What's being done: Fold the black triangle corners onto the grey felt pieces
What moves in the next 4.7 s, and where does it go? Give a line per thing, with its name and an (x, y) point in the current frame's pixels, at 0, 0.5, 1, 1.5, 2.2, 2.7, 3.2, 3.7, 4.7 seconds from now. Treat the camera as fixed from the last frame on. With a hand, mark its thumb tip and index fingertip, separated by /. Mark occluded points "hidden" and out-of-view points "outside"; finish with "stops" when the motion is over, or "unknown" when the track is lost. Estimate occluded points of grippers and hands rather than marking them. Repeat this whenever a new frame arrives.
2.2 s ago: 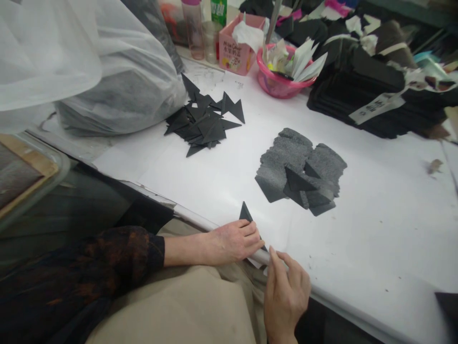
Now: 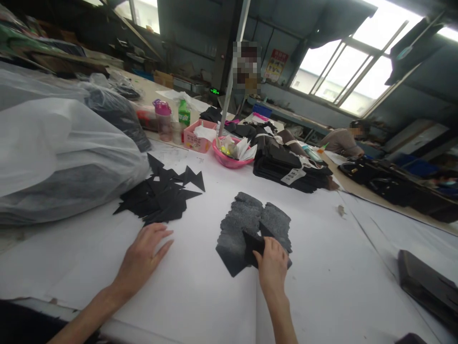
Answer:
black triangular felt piece: (253, 244) (256, 244) (256, 251) (249, 269) (233, 306) (219, 315) (212, 313) (209, 318) (206, 321)
left hand: (170, 240)/(171, 231) (201, 289)/(210, 290) (245, 286)/(250, 273) (256, 296)/(256, 271) (219, 271)/(223, 268) (205, 303)/(206, 300) (206, 295)/(200, 301) (206, 294)/(210, 288) (205, 293)/(208, 289)
right hand: (260, 248)/(262, 238) (265, 248)/(265, 250) (266, 248)/(265, 249) unknown

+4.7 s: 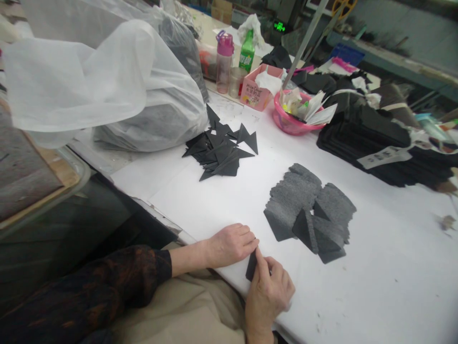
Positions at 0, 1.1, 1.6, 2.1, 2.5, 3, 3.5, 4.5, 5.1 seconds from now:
black triangular felt piece: (252, 266) (251, 257) (252, 260) (253, 261) (253, 262) (256, 266) (258, 268) (260, 260) (256, 246)
left hand: (253, 245)/(255, 243) (252, 240)/(254, 238) (251, 243)/(256, 240) (249, 245)/(257, 243) (251, 247)/(258, 245) (253, 254)/(261, 251) (256, 260)/(261, 257) (263, 277)/(264, 273) (266, 284)/(268, 280)
right hand: (260, 260)/(259, 248) (260, 253)/(257, 244) (263, 263)/(261, 253) (264, 268)/(261, 253) (265, 267)/(260, 252) (266, 276)/(265, 266) (269, 289)/(266, 268) (273, 296)/(272, 287) (274, 298)/(276, 290)

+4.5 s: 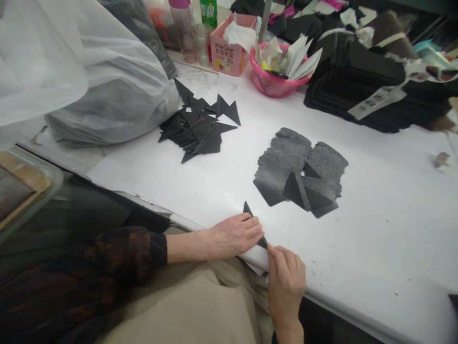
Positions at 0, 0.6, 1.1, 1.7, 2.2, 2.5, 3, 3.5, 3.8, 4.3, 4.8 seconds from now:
black triangular felt piece: (254, 226) (249, 214) (248, 212) (248, 213) (248, 214) (248, 215) (254, 233) (253, 231) (251, 226) (245, 225) (202, 138)
left hand: (258, 239)/(259, 236) (260, 244)/(263, 241) (261, 246)/(263, 244) (261, 247)/(264, 244) (260, 249)/(266, 245) (261, 251)/(266, 245) (251, 233)/(259, 227) (245, 229)/(251, 211) (244, 229)/(250, 207) (250, 219)/(250, 207) (190, 145)/(182, 139)
right hand: (270, 254)/(268, 247) (271, 255)/(272, 248) (272, 256)/(269, 248) (273, 257)/(272, 249) (276, 260)/(270, 249) (278, 268)/(272, 253) (258, 250)/(263, 235) (272, 263)/(276, 253) (256, 233)/(264, 236) (253, 234)/(253, 241) (305, 205)/(305, 204)

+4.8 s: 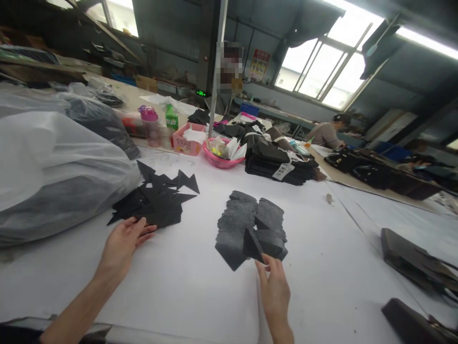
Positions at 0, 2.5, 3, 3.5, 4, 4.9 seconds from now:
black triangular felt piece: (253, 246) hidden (208, 320) (207, 322) stops
left hand: (148, 223)/(139, 217) outside/(224, 338) (197, 302)/(208, 287) (197, 302)/(201, 298) (197, 302)/(204, 290) (196, 302)/(201, 294)

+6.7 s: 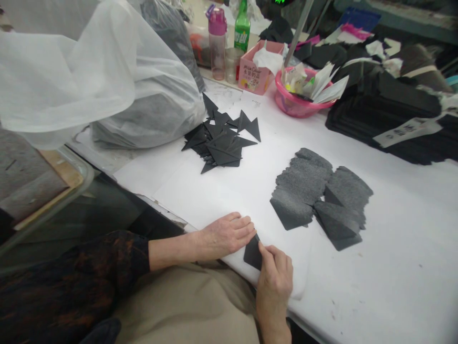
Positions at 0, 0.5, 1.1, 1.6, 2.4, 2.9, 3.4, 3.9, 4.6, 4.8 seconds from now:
black triangular felt piece: (253, 252) (255, 255) (258, 256) (262, 260) (258, 246) (256, 240) (253, 230) stops
left hand: (248, 239)/(255, 234) (252, 247)/(259, 242) (256, 252)/(261, 247) (259, 257)/(266, 252) (259, 253)/(265, 249) (260, 256)/(268, 252) (263, 262)/(268, 258) (265, 266)/(267, 262) stops
right hand: (262, 256)/(259, 244) (263, 258)/(264, 248) (270, 273)/(266, 259) (273, 276)/(272, 267) (272, 269)/(267, 256) (273, 272)/(271, 265) (274, 275)/(271, 265) (275, 277)/(273, 269) stops

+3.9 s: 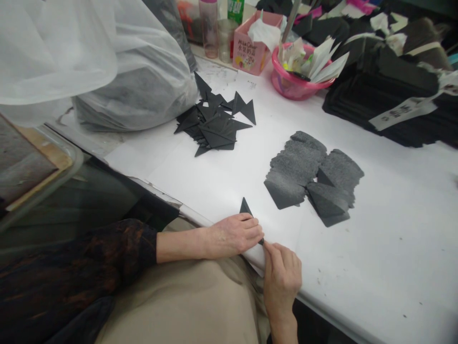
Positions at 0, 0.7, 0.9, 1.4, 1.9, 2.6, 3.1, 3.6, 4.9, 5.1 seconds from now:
black triangular felt piece: (245, 208) (246, 209) (246, 208) (245, 209) (245, 209) (247, 212) (252, 227) (253, 228) (251, 225) (252, 224)
left hand: (257, 240)/(259, 237) (258, 243)/(263, 239) (257, 242)/(262, 239) (257, 243)/(261, 240) (257, 243)/(262, 239) (254, 241)/(258, 238) (246, 225)/(253, 219) (245, 225)/(252, 218) (243, 225)/(246, 223) (244, 223)/(247, 212)
right hand: (267, 250)/(265, 244) (268, 253)/(268, 247) (267, 252)/(267, 246) (270, 256)/(269, 248) (268, 256)/(266, 247) (260, 251)/(263, 237) (263, 257)/(265, 241) (264, 257)/(265, 243) (261, 234)/(262, 241) (263, 235)/(260, 237)

